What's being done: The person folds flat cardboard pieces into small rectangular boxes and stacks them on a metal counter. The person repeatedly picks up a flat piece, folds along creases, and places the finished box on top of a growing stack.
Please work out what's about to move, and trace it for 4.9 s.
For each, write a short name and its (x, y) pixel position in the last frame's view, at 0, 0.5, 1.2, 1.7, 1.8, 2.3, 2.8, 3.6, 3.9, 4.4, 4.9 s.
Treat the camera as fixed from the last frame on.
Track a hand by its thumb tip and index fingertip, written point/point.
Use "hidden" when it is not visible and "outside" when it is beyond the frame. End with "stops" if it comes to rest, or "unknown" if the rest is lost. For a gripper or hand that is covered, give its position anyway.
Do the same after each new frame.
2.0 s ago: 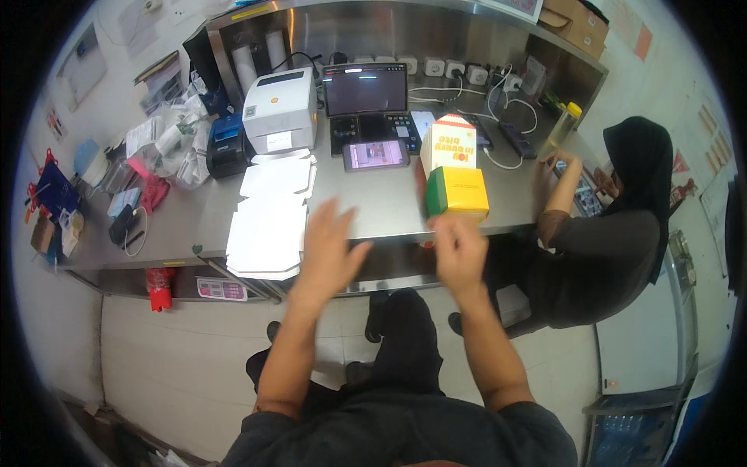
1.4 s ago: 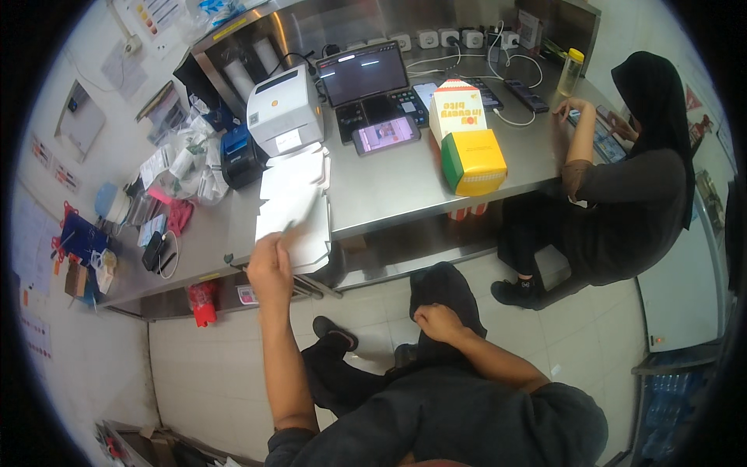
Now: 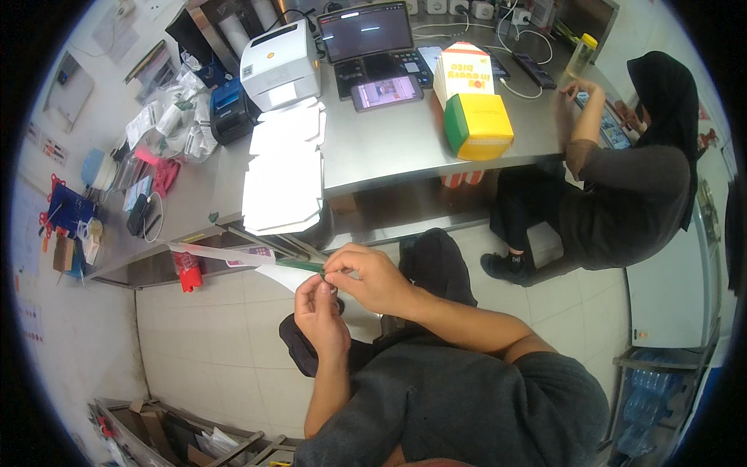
printed cardboard food box: (266, 264) (275, 247) (255, 276) (280, 279) (271, 286) (272, 302) (278, 320) (272, 319) (275, 326) (274, 331) (291, 294)
left hand: (321, 283)/(318, 276) (313, 289)/(314, 286) (307, 303)/(304, 289) (331, 315)/(311, 300) (334, 317)/(314, 302) (277, 307)/(278, 287) (304, 313)/(290, 303) (300, 306)/(283, 291) (290, 317)/(286, 293) (311, 317)/(302, 302) (322, 320)/(312, 313)
right hand: (332, 278)/(332, 275) (327, 281)/(326, 279) (325, 299)/(321, 294) (317, 310)/(301, 280) (311, 318)/(291, 287) (314, 308)/(298, 296) (312, 292)/(306, 285) (312, 297)/(311, 293) (313, 297)/(309, 294) (316, 300)/(313, 285) (315, 292)/(308, 271)

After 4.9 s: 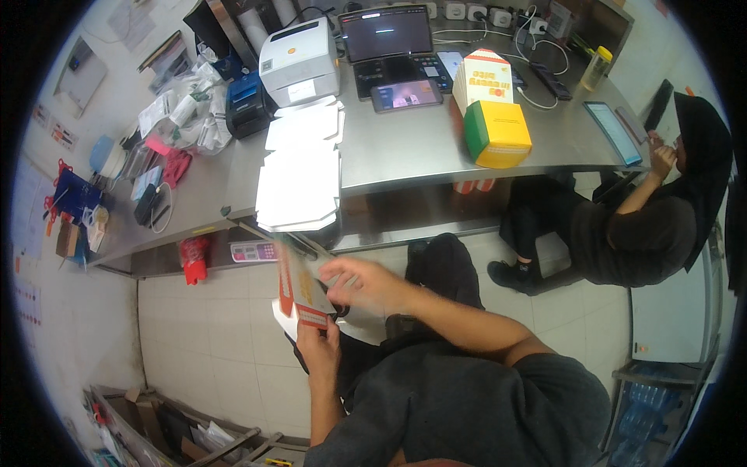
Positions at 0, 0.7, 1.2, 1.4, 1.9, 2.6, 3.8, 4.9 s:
printed cardboard food box: (301, 292) (310, 290) (312, 303) (331, 315) (328, 312) (329, 314) (324, 292) (286, 298)
left hand: (330, 320)/(320, 312) (290, 297)/(299, 291) (314, 296)/(313, 290) (313, 295)/(313, 292) (307, 299)/(301, 294) (312, 301)/(304, 286) (342, 337)/(339, 328) (331, 305)/(330, 309)
right hand: (328, 291)/(321, 270) (330, 299)/(319, 290) (327, 294)/(321, 287) (326, 289)/(323, 284) (322, 301)/(318, 298) (325, 299)/(323, 295) (348, 286)/(353, 294) (339, 306)/(327, 288)

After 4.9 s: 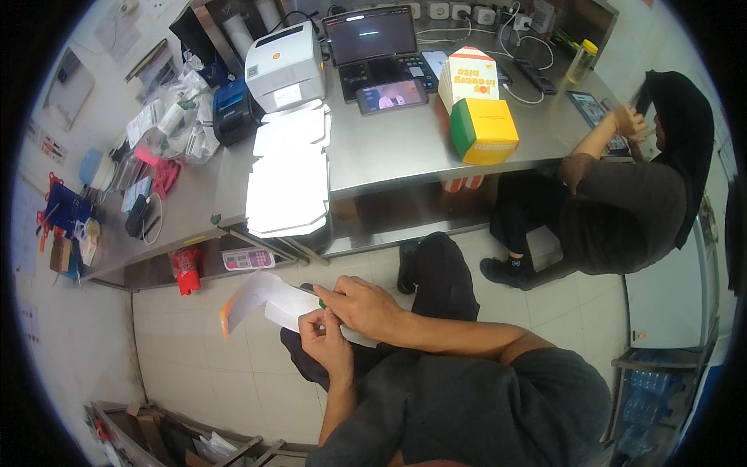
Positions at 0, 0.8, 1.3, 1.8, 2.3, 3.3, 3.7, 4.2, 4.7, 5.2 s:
printed cardboard food box: (280, 304) (277, 302) (280, 324) (278, 323) (278, 321) (301, 315) (325, 321) (335, 321) (335, 322) (341, 326)
left hand: (326, 309)/(325, 313) (317, 309)/(316, 305) (316, 318)/(309, 303) (319, 317)/(310, 301) (317, 317)/(310, 307) (342, 315)/(325, 300) (331, 309)/(328, 303) (336, 317)/(337, 316) (333, 320)/(330, 307) (335, 317)/(334, 310)
right hand: (333, 309)/(320, 292) (327, 299)/(325, 302) (326, 319)/(323, 313) (326, 317)/(321, 309) (329, 315)/(329, 309) (338, 290)/(330, 285) (345, 310)/(344, 303) (344, 307)/(346, 307) (343, 316)/(342, 312) (346, 319)/(344, 309)

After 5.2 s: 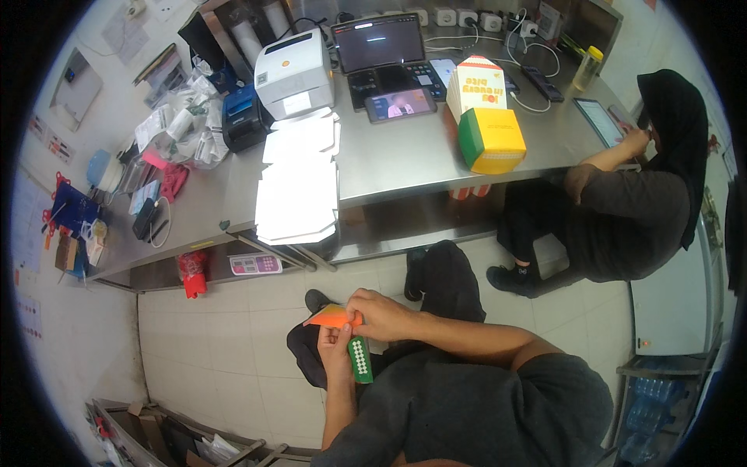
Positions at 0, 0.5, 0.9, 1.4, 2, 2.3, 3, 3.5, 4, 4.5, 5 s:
printed cardboard food box: (348, 333) (341, 331) (344, 326) (343, 318) (348, 320) (355, 343) (350, 334) (347, 331) (342, 329) (321, 304) (377, 313)
left hand: (343, 324)/(341, 317) (335, 320)/(332, 317) (338, 317)/(335, 311) (345, 314)/(328, 302) (361, 320)/(337, 301) (322, 315)/(325, 304) (334, 303)/(336, 301) (327, 305)/(327, 300) (325, 313)/(317, 304) (341, 316)/(331, 306) (363, 346)/(367, 345)
right hand: (353, 326)/(352, 316) (418, 130)/(422, 109) (416, 121)/(417, 104) (408, 164)/(404, 150) (351, 322)/(339, 305) (338, 316)/(325, 298) (339, 298)/(334, 289) (339, 300)/(335, 296) (342, 309)/(338, 304) (348, 307)/(346, 293) (373, 286)/(376, 270)

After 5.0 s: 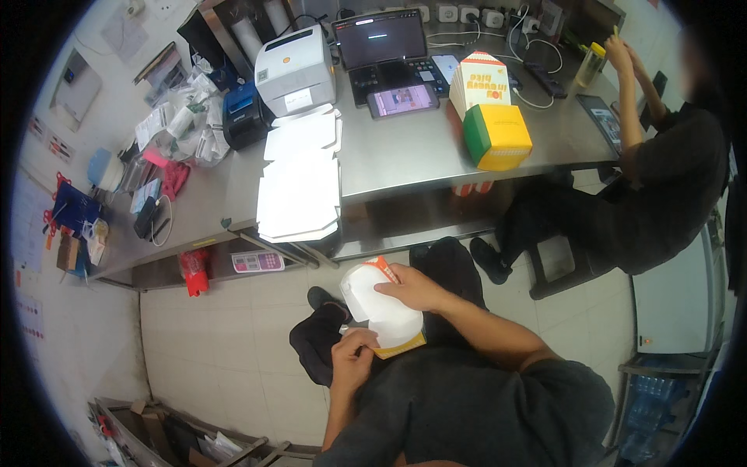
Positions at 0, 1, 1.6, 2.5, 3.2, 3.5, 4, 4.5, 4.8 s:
printed cardboard food box: (381, 311) (371, 326) (363, 322) (342, 315) (389, 253) (480, 105) (484, 115) (493, 112) (493, 112)
left hand: (366, 343)/(370, 343) (337, 289)/(349, 291) (346, 306)/(352, 298) (332, 321)/(334, 311) (388, 283)/(365, 255) (473, 134)/(441, 93) (482, 112)/(455, 108) (309, 235)/(305, 204) (308, 224)/(306, 212)
right hand: (376, 283)/(379, 267) (355, 271)/(354, 282) (355, 283)/(356, 290) (367, 321)/(353, 304) (407, 253)/(405, 229) (508, 103)/(506, 89) (483, 103)/(494, 114) (445, 229)/(445, 222) (401, 288)/(401, 285)

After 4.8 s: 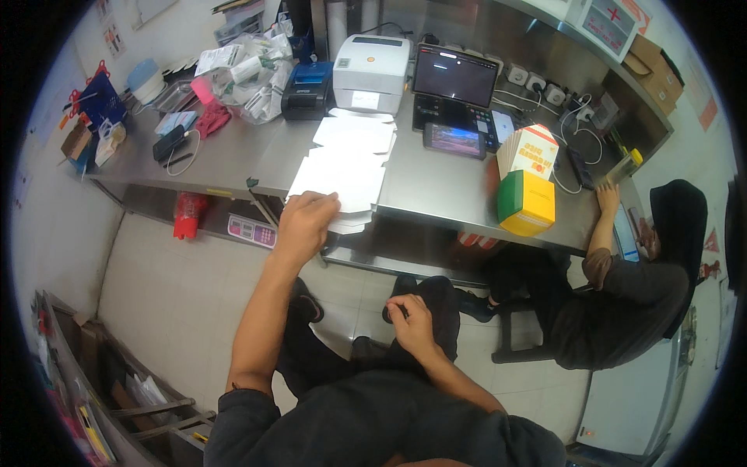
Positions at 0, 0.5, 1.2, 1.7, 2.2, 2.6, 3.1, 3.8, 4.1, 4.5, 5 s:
printed cardboard food box: (347, 165) (349, 170) (328, 260) (272, 297) (307, 295) (305, 284) (294, 293) (315, 283) (293, 301) (296, 324) (301, 323)
left hand: (332, 216)/(336, 204) (344, 218)/(343, 205) (354, 342)/(357, 334) (306, 319)/(304, 323) (329, 316)/(329, 315) (330, 319)/(329, 315) (325, 319)/(324, 312) (346, 326)/(334, 305) (305, 306)/(314, 292) (328, 318)/(321, 307) (330, 316)/(326, 301)
right hand: (391, 307)/(392, 304) (386, 309)/(385, 308) (369, 306)/(352, 301) (321, 316)/(314, 305) (344, 315)/(344, 314) (342, 316)/(340, 314) (341, 319)/(344, 316) (338, 319)/(330, 294) (335, 319)/(323, 311) (337, 304)/(335, 297) (339, 302)/(337, 300)

